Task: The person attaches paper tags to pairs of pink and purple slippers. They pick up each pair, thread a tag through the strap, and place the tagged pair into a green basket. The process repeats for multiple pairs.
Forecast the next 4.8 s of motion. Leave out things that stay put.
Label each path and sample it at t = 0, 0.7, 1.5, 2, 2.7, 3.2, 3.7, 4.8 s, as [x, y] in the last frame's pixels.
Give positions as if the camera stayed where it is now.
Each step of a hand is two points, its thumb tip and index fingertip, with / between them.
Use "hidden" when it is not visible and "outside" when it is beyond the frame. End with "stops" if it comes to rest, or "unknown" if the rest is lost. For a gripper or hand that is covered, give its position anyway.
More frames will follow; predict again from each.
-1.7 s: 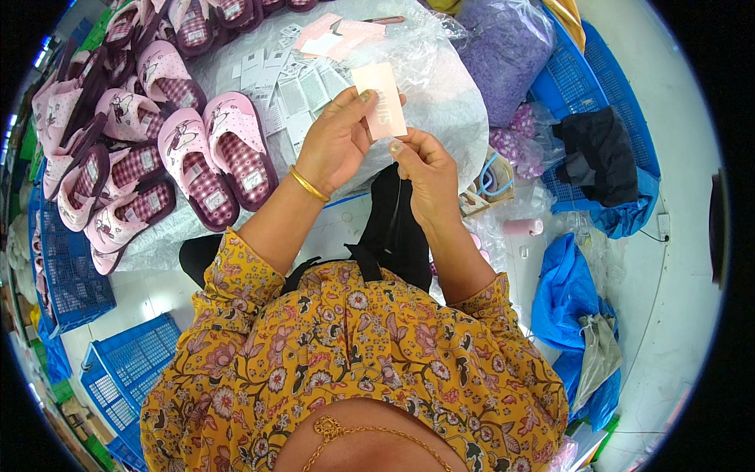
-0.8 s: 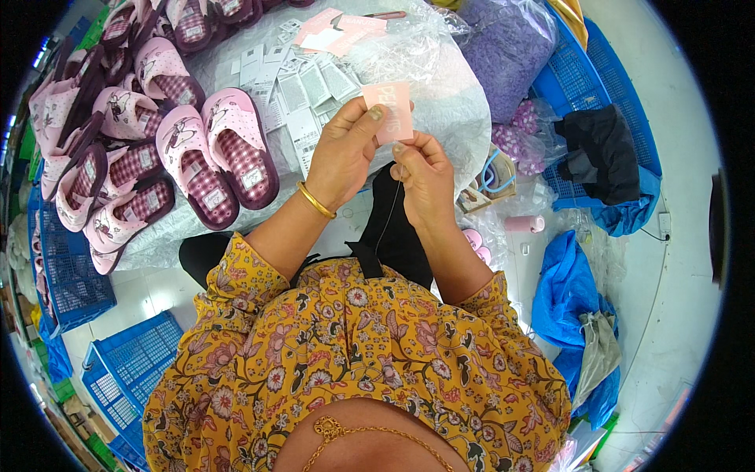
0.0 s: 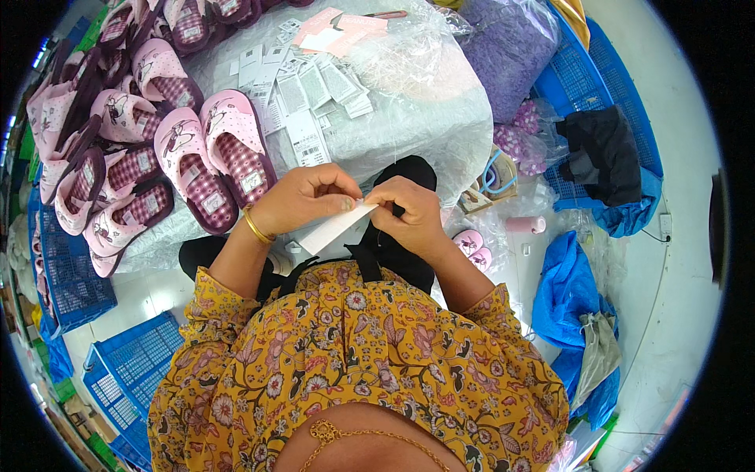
long white barcode label: [307, 137] [307, 137] [307, 137] [307, 137] [269, 173] [287, 178] [252, 214] [266, 228]
left hand: [350, 205]/[358, 196] [334, 207]/[333, 201] [306, 195]/[312, 180] [303, 211]/[299, 207] [328, 200]/[302, 196] [311, 227]/[277, 196] [298, 206]/[301, 200] [304, 188]/[303, 187]
right hand: [372, 209]/[369, 200] [349, 210]/[347, 198] [361, 197]/[359, 190] [348, 176]/[347, 173] [322, 163]/[326, 161] [330, 157]/[333, 154] [314, 192]/[312, 184] [330, 189]/[334, 173]

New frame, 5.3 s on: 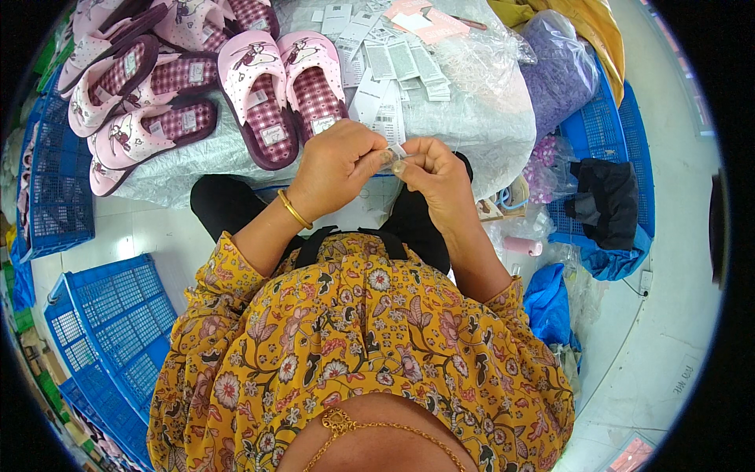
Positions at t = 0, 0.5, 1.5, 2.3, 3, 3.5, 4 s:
pink paper tag: hidden hidden hidden hidden [401, 181] [404, 187] [380, 197]
long white barcode label: [395, 153] [384, 165] [374, 195] [404, 183] [406, 171] [406, 175] [389, 187]
folded white paper tag: hidden hidden hidden [393, 62] [405, 132] [382, 159] [394, 148]
left hand: [384, 156]/[380, 150] [387, 173]/[384, 165] [369, 178]/[364, 175] [377, 82]/[373, 74] [372, 148]/[391, 137] [385, 153]/[379, 145] [383, 154]/[381, 147]
right hand: [397, 166]/[401, 151] [397, 166]/[398, 160] [382, 191]/[383, 178] [417, 177]/[414, 170] [432, 131]/[422, 128] [411, 139]/[412, 130] [408, 153]/[412, 137]

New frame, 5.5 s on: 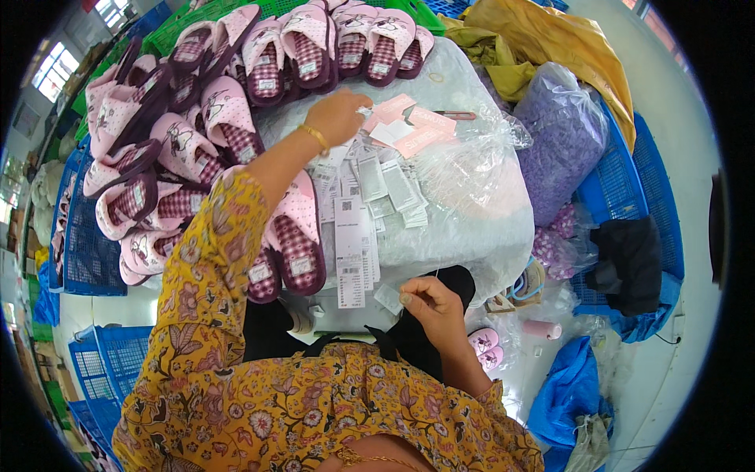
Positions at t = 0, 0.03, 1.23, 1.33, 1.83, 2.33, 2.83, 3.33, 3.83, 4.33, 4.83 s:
pink paper tag: hidden hidden hidden hidden [395, 317] [378, 321] [359, 324] [310, 345] [302, 329] [296, 316] [299, 314]
small white square tag: hidden hidden [354, 156] [354, 146] [394, 240] [390, 259] [351, 286] [314, 311] [281, 331] [305, 310] [305, 305]
left hand: [361, 118]/[369, 108] [357, 112]/[368, 101] [353, 143]/[346, 146] [350, 140]/[344, 144] [378, 242]/[376, 236] [378, 268]/[380, 262] [362, 294]/[360, 294] [326, 316]/[323, 309] [270, 251]/[272, 239] [285, 223]/[288, 218] [282, 224]/[292, 220]
right hand: [404, 297]/[404, 290] [405, 298]/[405, 292] [409, 306]/[407, 299] [411, 306]/[411, 298] [396, 256]/[413, 227] [390, 264]/[400, 248] [384, 314]/[397, 286] [339, 321]/[344, 311] [295, 292]/[296, 288] [301, 247]/[311, 228] [296, 249]/[308, 231]

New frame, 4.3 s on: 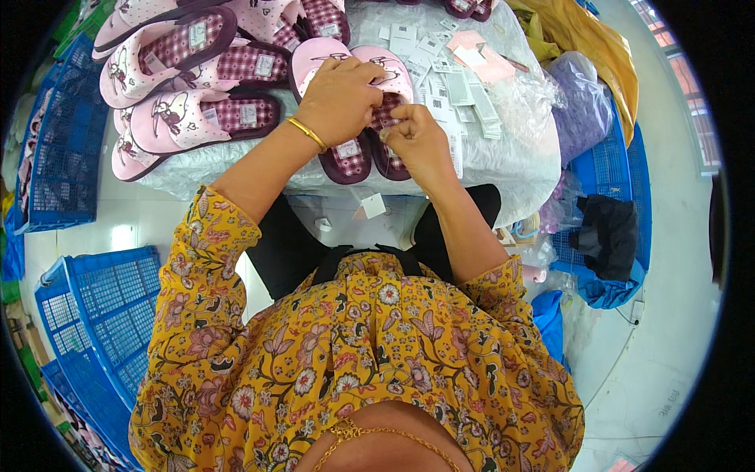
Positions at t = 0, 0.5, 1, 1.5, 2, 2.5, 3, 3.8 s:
small white square tag: [373, 205] [376, 200] [373, 201] [380, 198] [367, 180] stops
left hand: [369, 107]/[371, 103] [362, 108]/[373, 106] [363, 114]/[373, 109] [364, 112]/[371, 102] [365, 97]/[373, 89] [331, 109]/[349, 107] stops
right hand: [384, 134]/[395, 117] [378, 136]/[390, 120] [376, 128]/[387, 117] [374, 126]/[385, 112] [383, 112]/[378, 106] [359, 135]/[372, 109] [364, 136]/[373, 112] [366, 135]/[373, 111]

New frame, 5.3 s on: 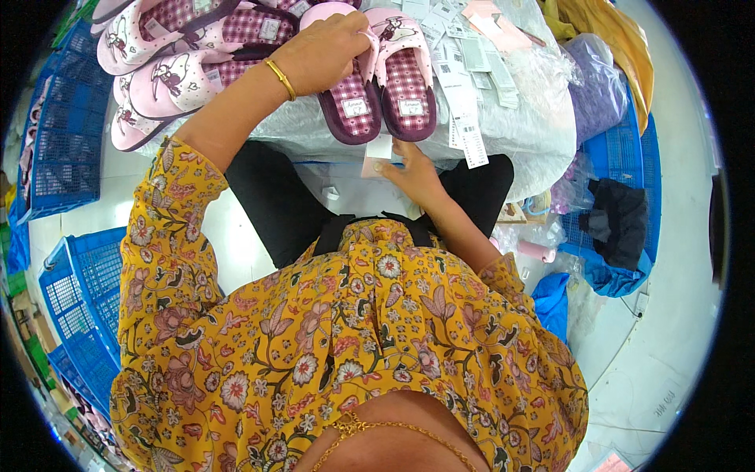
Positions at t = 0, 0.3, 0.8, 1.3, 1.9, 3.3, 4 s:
pink paper tag: [374, 166] [379, 191] [410, 132] [416, 125] [412, 94] [402, 101] [399, 94]
long white barcode label: hidden [363, 190] [390, 123] [395, 123] [414, 122] [388, 134] [387, 132]
folded white paper tag: hidden hidden hidden hidden [434, 139] [411, 147] [411, 145]
small white square tag: [379, 147] [386, 159] [411, 99] hidden hidden hidden hidden
left hand: [344, 54]/[358, 45] [346, 55]/[358, 45] [358, 65]/[363, 55] [366, 61]/[364, 57] [380, 73]/[386, 73] [386, 98]/[394, 86] [393, 95]/[392, 86]
right hand: [378, 165]/[390, 139] [379, 177]/[384, 167] [406, 111]/[410, 88] [412, 93]/[410, 79] [419, 87]/[413, 72] [408, 106]/[407, 94] [409, 101]/[406, 92]

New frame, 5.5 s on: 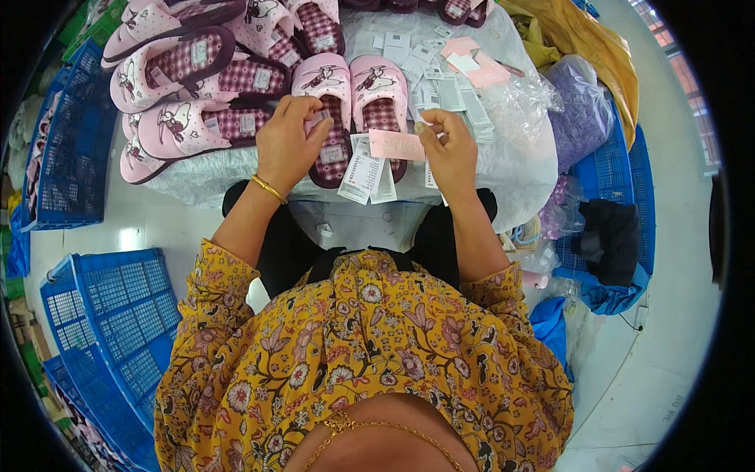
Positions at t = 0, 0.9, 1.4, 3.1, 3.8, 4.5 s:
long white barcode label: [363, 172] [363, 172] [393, 186] hidden hidden hidden
folded white paper tag: [383, 186] [383, 186] [408, 196] hidden hidden hidden
pair of pink and purple slippers: [352, 114] [349, 113] [364, 101] outside hidden hidden
pair of pink and purple slippers: [455, 11] [455, 11] [455, 11] outside [467, 11] [357, 101]
left hand: [327, 121]/[316, 108] [317, 118]/[302, 101] [288, 109]/[292, 105] [299, 138]/[296, 136] [303, 126]/[300, 125] [294, 124]/[283, 110]
right hand: [420, 129]/[425, 118] [345, 112]/[357, 91] [385, 100]/[384, 77] outside [472, 14]/[489, 25] [413, 114]/[419, 104]

